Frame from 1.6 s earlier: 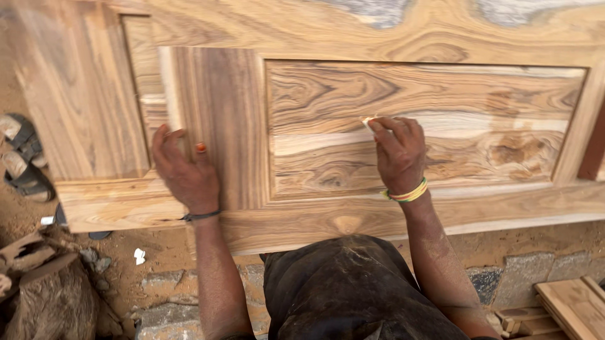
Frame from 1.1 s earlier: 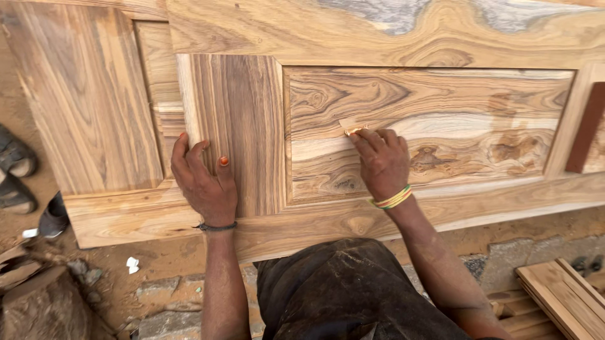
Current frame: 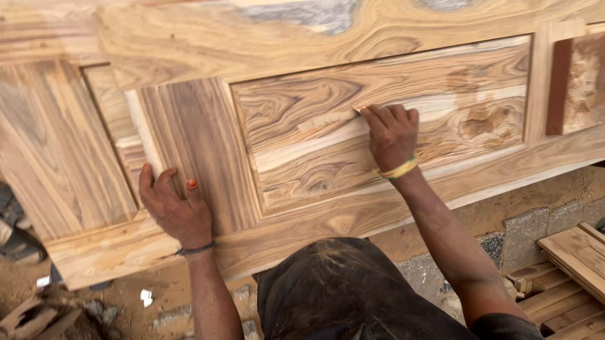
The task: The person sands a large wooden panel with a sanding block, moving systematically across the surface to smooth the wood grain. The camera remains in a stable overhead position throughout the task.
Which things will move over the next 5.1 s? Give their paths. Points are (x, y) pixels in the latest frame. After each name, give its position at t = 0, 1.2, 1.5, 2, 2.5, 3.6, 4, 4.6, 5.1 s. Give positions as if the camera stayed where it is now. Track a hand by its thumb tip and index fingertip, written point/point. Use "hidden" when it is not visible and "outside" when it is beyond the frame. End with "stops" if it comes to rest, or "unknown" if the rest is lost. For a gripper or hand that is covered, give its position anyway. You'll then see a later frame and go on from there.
small flat putty scraper: (361, 111) (423, 98) (375, 104) (280, 141) (411, 108) (424, 107) (440, 98) (464, 126) (425, 88)
left hand: (191, 178)/(173, 171) (193, 179)/(176, 171) (194, 183)/(180, 172) (196, 184)/(183, 173) (195, 181)/(176, 176) (207, 173)/(177, 174) (203, 174)/(178, 177) (205, 172)/(173, 174) (196, 177)/(161, 171)
right hand: (370, 121)/(358, 112) (429, 100)/(430, 99) (374, 108)/(375, 102) (290, 142)/(286, 136) (416, 112)/(411, 101) (430, 106)/(425, 104) (445, 104)/(439, 94) (470, 122)/(464, 120) (428, 89)/(424, 85)

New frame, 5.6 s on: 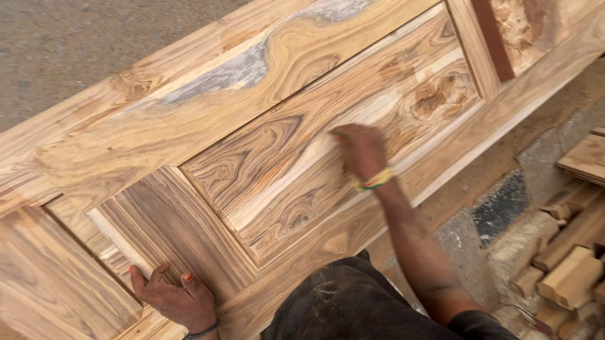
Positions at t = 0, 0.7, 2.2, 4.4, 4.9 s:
small flat putty scraper: (336, 137) (373, 115) (454, 83) (520, 40) (509, 45)
left hand: (185, 271)/(137, 269) (198, 279)/(163, 288) (188, 274)/(161, 286) unknown
right hand: (344, 135)/(338, 127) (379, 115)/(378, 118) (461, 74)/(453, 76) (522, 42)/(519, 33) (506, 48)/(502, 48)

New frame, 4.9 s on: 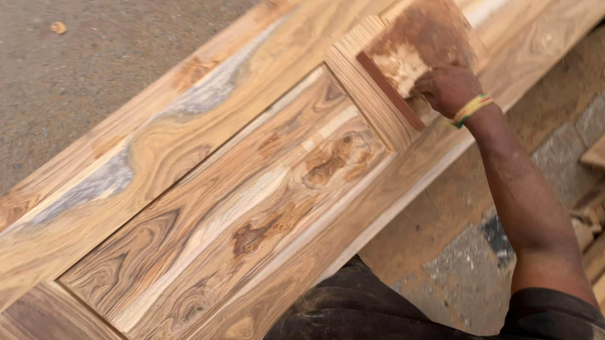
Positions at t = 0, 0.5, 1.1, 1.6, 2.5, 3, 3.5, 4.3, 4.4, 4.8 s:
small flat putty scraper: (419, 91) (423, 85) (432, 106) (235, 180) (118, 246) (143, 236) (123, 225) (101, 273) (100, 284) (148, 268)
right hand: (414, 94)/(414, 93) (428, 82)/(420, 86) (423, 97)/(422, 96) (246, 179)/(237, 165) (131, 247)/(109, 244) (148, 238)/(139, 234) (117, 227)/(125, 221) (102, 269)/(87, 269) (104, 279)/(87, 282) (150, 267)/(146, 266)

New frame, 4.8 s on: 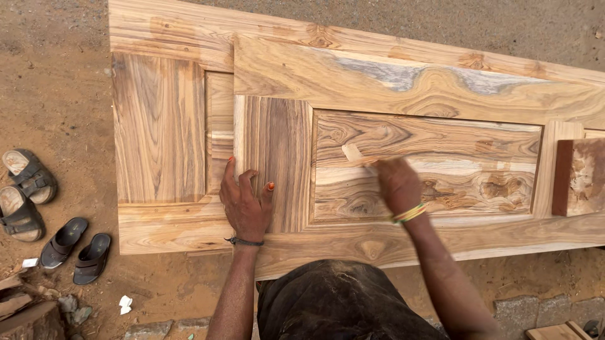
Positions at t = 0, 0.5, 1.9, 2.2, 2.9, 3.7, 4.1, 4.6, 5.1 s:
small flat putty scraper: (374, 167) (339, 160) (351, 136) (351, 157) (361, 143) (387, 187) (389, 194) (364, 185) (372, 189)
left hand: (273, 183)/(254, 172) (271, 186)/(252, 174) (275, 184)/(254, 172) (272, 185)/(252, 171) (276, 186)/(255, 171) (279, 184)/(258, 169) (288, 176)/(260, 167) (287, 181)/(266, 169) (280, 182)/(264, 165)
right hand: (382, 168)/(372, 165) (341, 167)/(342, 164) (362, 130)/(350, 128) (363, 160)/(346, 155) (372, 136)/(355, 137) (401, 192)/(388, 181) (394, 196)/(389, 186) (370, 196)/(365, 182) (372, 187)/(367, 188)

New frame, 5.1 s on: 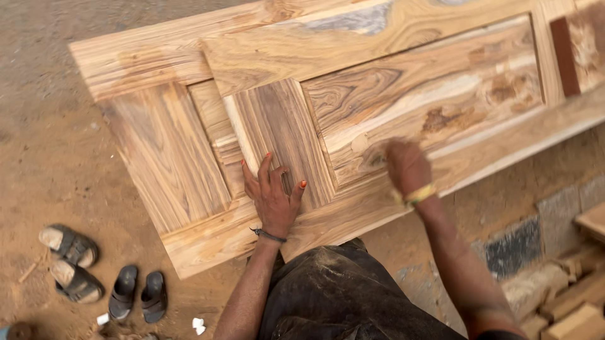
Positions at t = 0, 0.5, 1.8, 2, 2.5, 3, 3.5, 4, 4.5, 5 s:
small flat putty scraper: (388, 151) (348, 146) (357, 156) (375, 166) (350, 175) (381, 156) (376, 154) (374, 156) (392, 159) (340, 164)
right hand: (387, 149)/(383, 151) (349, 149)/(349, 147) (358, 158)/(357, 156) (377, 167)/(373, 164) (353, 176)/(350, 165) (385, 152)/(383, 149) (381, 149)/(373, 149) (372, 153)/(369, 152) (401, 159)/(394, 155) (351, 161)/(338, 161)

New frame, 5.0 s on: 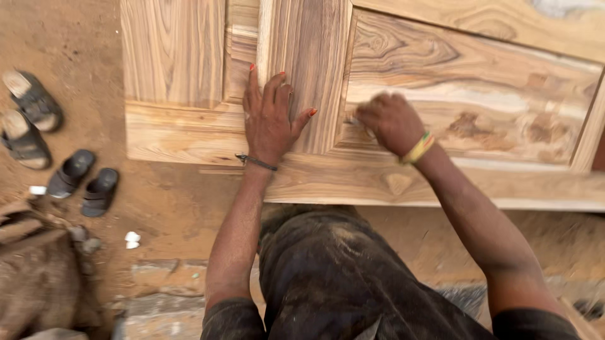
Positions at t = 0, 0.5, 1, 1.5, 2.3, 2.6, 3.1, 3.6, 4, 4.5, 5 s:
small flat putty scraper: (355, 121) (416, 153) (378, 138) (462, 143) (391, 131) (401, 139) (411, 130) (438, 129) (377, 125) (373, 128) (434, 122)
left hand: (315, 111)/(288, 91) (319, 110)/(289, 95) (315, 107)/(290, 93) (332, 103)/(299, 86) (321, 105)/(300, 88) (323, 103)/(302, 85) (321, 103)/(301, 88) (319, 101)/(299, 88) (317, 100)/(297, 88) (313, 101)/(295, 89) (311, 104)/(293, 89)
right hand: (369, 123)/(355, 117) (425, 147)/(411, 145) (385, 132)/(374, 132) (463, 148)/(457, 139) (393, 140)/(390, 131) (409, 147)/(407, 134) (411, 136)/(411, 124) (440, 128)/(441, 123) (376, 127)/(380, 123) (376, 136)/(380, 116) (437, 125)/(436, 121)

